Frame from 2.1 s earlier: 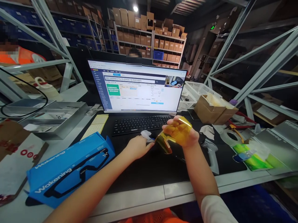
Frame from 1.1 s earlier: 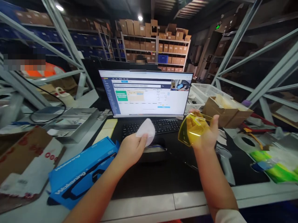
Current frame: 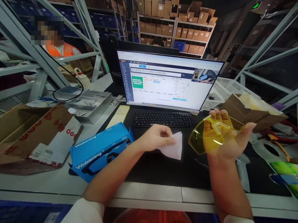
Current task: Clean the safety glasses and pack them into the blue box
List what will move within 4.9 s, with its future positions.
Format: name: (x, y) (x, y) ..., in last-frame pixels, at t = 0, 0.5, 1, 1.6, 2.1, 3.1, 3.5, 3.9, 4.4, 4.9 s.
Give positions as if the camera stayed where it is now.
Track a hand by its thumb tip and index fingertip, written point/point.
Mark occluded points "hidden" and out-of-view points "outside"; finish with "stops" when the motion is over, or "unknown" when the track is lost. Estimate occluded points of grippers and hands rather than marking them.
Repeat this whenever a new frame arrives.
yellow glasses lens: (216, 133) (206, 130) (205, 129) (211, 133) (200, 129) (196, 129) (197, 132) (198, 130) (188, 131) (188, 130)
white cloth sleeve: (172, 146) (165, 148) (170, 153) (165, 154) (163, 156) (167, 156) (166, 155) (170, 153) (167, 148) (174, 154)
left hand: (178, 142)/(169, 141) (177, 139)/(171, 142) (180, 139)/(177, 147) (181, 146)/(177, 148) (178, 149)/(173, 149) (179, 138)/(178, 145) (176, 138)/(180, 143) (178, 131)/(179, 138) (175, 125)/(176, 135) (177, 127)/(176, 138)
right hand: (254, 120)/(227, 115) (240, 118)/(218, 114) (240, 120)/(218, 114) (255, 129)/(230, 117) (231, 115)/(208, 112) (227, 116)/(205, 113) (228, 121)/(205, 114) (227, 128)/(207, 116) (206, 132)/(191, 119) (207, 128)/(189, 119)

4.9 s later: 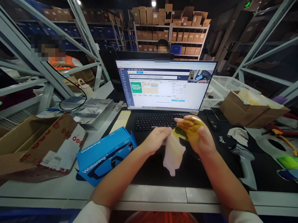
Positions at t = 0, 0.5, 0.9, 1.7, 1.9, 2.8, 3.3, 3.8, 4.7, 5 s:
yellow glasses lens: (185, 129) (179, 128) (183, 128) (182, 124) (179, 125) (158, 126) (166, 124) (172, 121) (166, 130) (170, 132)
white cloth sleeve: (173, 153) (177, 156) (183, 156) (180, 153) (177, 152) (170, 158) (175, 150) (169, 142) (163, 140) (169, 140)
left hand: (174, 127)/(175, 137) (170, 120)/(171, 125) (180, 146)/(171, 119) (185, 140)/(168, 122) (184, 138)/(167, 119) (169, 129)/(164, 108) (171, 130)/(163, 113) (164, 121)/(162, 123) (159, 120)/(157, 122) (160, 122)/(160, 124)
right hand: (202, 126)/(185, 118) (185, 125)/(181, 118) (180, 127)/(180, 121) (188, 119)/(187, 117) (182, 122)/(182, 119) (172, 123)/(168, 137) (171, 126)/(170, 130) (174, 123)/(176, 127) (174, 125)/(172, 126) (178, 123)/(178, 125)

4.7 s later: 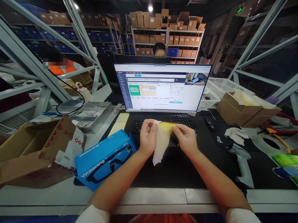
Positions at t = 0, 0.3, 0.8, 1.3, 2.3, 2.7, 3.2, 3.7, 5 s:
yellow glasses lens: (165, 131) (168, 134) (167, 139) (165, 141) hidden hidden hidden hidden hidden
white cloth sleeve: (162, 141) (167, 141) (166, 140) (165, 140) (170, 142) (166, 143) (165, 146) (165, 148) hidden
black glasses case: (167, 154) (167, 154) (167, 154) (167, 154) (167, 154) (165, 162) (162, 163) (163, 167) (183, 167)
left hand: (157, 122)/(155, 125) (159, 124)/(158, 126) (160, 128)/(161, 130) (156, 128)/(157, 129) (159, 146)/(163, 140) (157, 149)/(157, 142) (159, 160)/(159, 151) (156, 166)/(151, 158) (163, 166)/(173, 155)
right hand: (172, 126)/(170, 128) (176, 125)/(176, 126) (177, 128)/(177, 131) (177, 132)/(175, 126) (181, 144)/(181, 148) (178, 148)/(173, 140) (174, 157)/(175, 152) (176, 163)/(176, 154) (184, 165)/(176, 155)

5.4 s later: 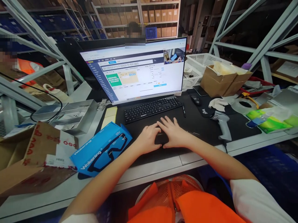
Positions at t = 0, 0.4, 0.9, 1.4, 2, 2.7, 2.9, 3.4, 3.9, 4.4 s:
black glasses case: (162, 137) (152, 139) (157, 135) (154, 138) (156, 145) (163, 134) (163, 134) (148, 135) (171, 140) (165, 125)
left hand: (158, 145)/(160, 132) (156, 149)/(150, 129) (146, 141)/(145, 142) (144, 146)/(142, 151) (156, 136)/(152, 144) (153, 144)/(153, 131) (154, 144)/(153, 130) (142, 148)/(144, 140) (161, 151)/(170, 149) (98, 167)/(93, 150)
right hand: (166, 144)/(158, 122) (160, 147)/(151, 128) (165, 143)/(156, 124) (163, 143)/(151, 129) (155, 148)/(144, 140) (167, 129)/(172, 134) (169, 126)/(171, 130) (149, 128)/(151, 129) (165, 126)/(164, 134) (168, 124)/(166, 124)

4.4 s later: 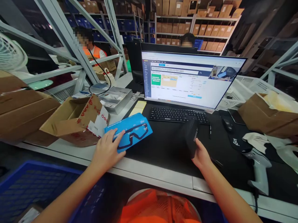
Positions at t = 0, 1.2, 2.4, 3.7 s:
black glasses case: (189, 138) (174, 139) (177, 145) hidden
blue Wakening box: (129, 132) (174, 139) (179, 138) (179, 157)
left hand: (121, 146)/(123, 131) (173, 131)/(168, 111) (170, 147)/(166, 122) (167, 183)/(155, 155)
right hand: (193, 138)/(190, 136) (177, 139)/(181, 128) (175, 158)/(171, 156) (198, 153)/(196, 142)

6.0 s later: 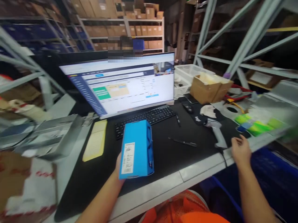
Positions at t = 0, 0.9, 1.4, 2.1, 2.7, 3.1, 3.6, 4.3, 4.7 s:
blue Wakening box: (137, 149) (143, 153) (138, 147) (142, 152) (144, 154) (143, 156) (141, 156) stops
gray barcode scanner: (217, 133) (217, 133) (217, 134) (218, 137) (223, 130) (223, 130) (223, 130) hidden hidden
left hand: (126, 145)/(137, 149) (134, 150)/(132, 141) (131, 153)/(120, 140) (130, 152)/(126, 144) (135, 153)/(133, 145) (129, 153)/(129, 146) (120, 144)/(119, 140) (101, 133)/(91, 134) unknown
right hand: (230, 137)/(237, 134) (222, 135)/(225, 135) unknown

